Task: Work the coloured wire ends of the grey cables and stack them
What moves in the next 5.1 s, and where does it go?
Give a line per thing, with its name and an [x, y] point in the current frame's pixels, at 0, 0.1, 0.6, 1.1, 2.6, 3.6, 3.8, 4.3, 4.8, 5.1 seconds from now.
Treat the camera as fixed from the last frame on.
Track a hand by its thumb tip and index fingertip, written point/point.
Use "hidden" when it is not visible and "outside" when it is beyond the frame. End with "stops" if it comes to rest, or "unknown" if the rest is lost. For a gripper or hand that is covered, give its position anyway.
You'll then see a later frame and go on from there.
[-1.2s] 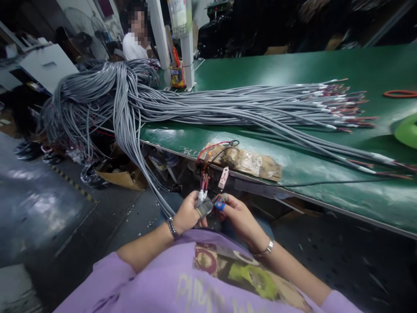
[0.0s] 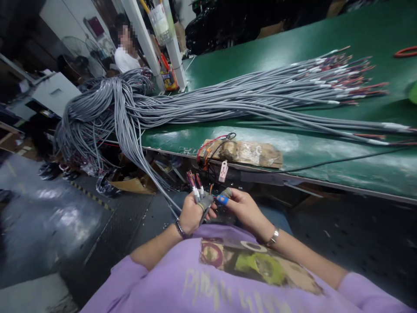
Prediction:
bunch of grey cables with coloured wire ends: [198, 194] [200, 195] [194, 194] [201, 198] [198, 195] [206, 178] [206, 179] [206, 181] [202, 187] [205, 184]
left hand: [216, 194]/[211, 200] [219, 197]/[212, 204] [212, 194]/[208, 202] [218, 201]/[211, 209] [215, 195]/[209, 203] [220, 189]/[217, 193] [221, 189]/[217, 194] [220, 191]/[216, 196] [220, 192]/[215, 198] [224, 190]/[216, 195]
right hand: [216, 197]/[222, 203] [215, 197]/[222, 202] [214, 204]/[220, 211] [213, 199]/[217, 199] [213, 193]/[217, 197] [228, 162]/[219, 178] [226, 162]/[214, 172] [230, 161]/[217, 172] [226, 163]/[217, 171] [222, 163]/[216, 171]

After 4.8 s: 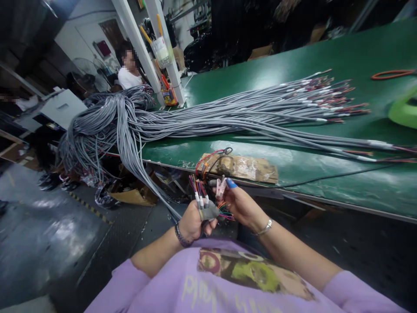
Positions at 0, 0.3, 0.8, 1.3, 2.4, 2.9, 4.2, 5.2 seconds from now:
bunch of grey cables with coloured wire ends: [202, 202] [205, 198] [204, 207] [202, 202] [202, 206] [205, 204] [205, 210] [204, 209]
left hand: [219, 208]/[215, 213] [223, 205]/[216, 209] [222, 211]/[215, 217] [222, 202]/[216, 209] [221, 206]/[217, 214] [222, 201]/[219, 211] [228, 212]/[217, 217] [222, 208]/[217, 216]
right hand: [224, 177]/[216, 184] [220, 177]/[215, 185] [225, 177]/[215, 185] [223, 180]/[219, 190] [223, 180]/[218, 186] [225, 177]/[214, 189] [221, 208]/[220, 208] [215, 206]/[223, 211]

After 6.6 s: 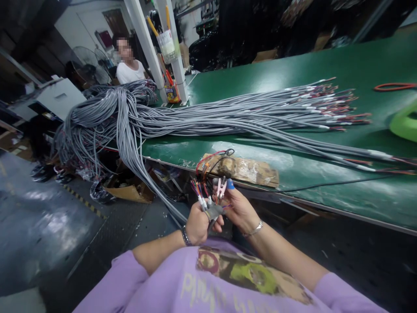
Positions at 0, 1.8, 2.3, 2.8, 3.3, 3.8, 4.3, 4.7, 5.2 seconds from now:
bunch of grey cables with coloured wire ends: [205, 203] [201, 201] [206, 203] [207, 204] [207, 201] [206, 200] [201, 210] [211, 218] [204, 210]
left hand: [225, 204]/[217, 211] [219, 200]/[213, 208] [223, 200]/[216, 209] [225, 202]/[219, 210] [225, 199]/[220, 208] [224, 201]/[220, 208] [220, 210]/[213, 216] [232, 225]/[221, 228] [224, 212]/[220, 223]

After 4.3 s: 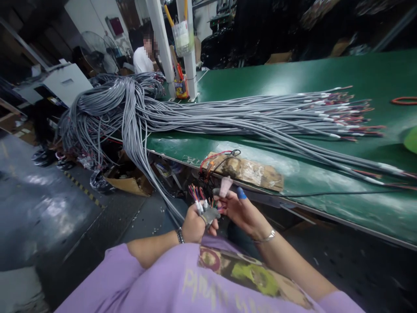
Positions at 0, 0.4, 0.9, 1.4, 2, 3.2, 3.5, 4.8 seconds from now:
bunch of grey cables with coloured wire ends: [201, 206] [211, 215] [205, 206] [194, 205] [207, 213] [195, 204] stops
left hand: [221, 208]/[213, 213] [231, 224]/[220, 226] [225, 211]/[219, 221] [214, 205]/[214, 215] [226, 219]/[217, 222] [212, 203]/[211, 213] [212, 203]/[210, 211] [216, 206]/[211, 214]
right hand: [234, 190]/[217, 196] [213, 214]/[218, 217] [221, 210]/[223, 213] [218, 203]/[219, 210] [210, 211]/[216, 215] [214, 206]/[219, 211] [215, 210]/[220, 214] [221, 195]/[222, 203]

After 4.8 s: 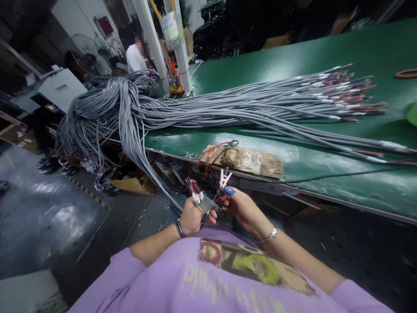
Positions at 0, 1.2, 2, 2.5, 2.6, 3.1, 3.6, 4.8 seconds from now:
bunch of grey cables with coloured wire ends: [197, 198] [206, 202] [205, 192] [207, 189] [207, 189] [205, 193] [207, 191] [205, 193]
left hand: [217, 199]/[213, 207] [227, 208]/[217, 214] [224, 199]/[221, 206] [226, 196]/[221, 201] [226, 196]/[221, 201] [225, 197]/[220, 204] [227, 193]/[221, 199] [225, 193]/[219, 200]
right hand: [221, 188]/[223, 195] [217, 199]/[214, 190] [230, 175]/[218, 182] [225, 171]/[219, 176] stops

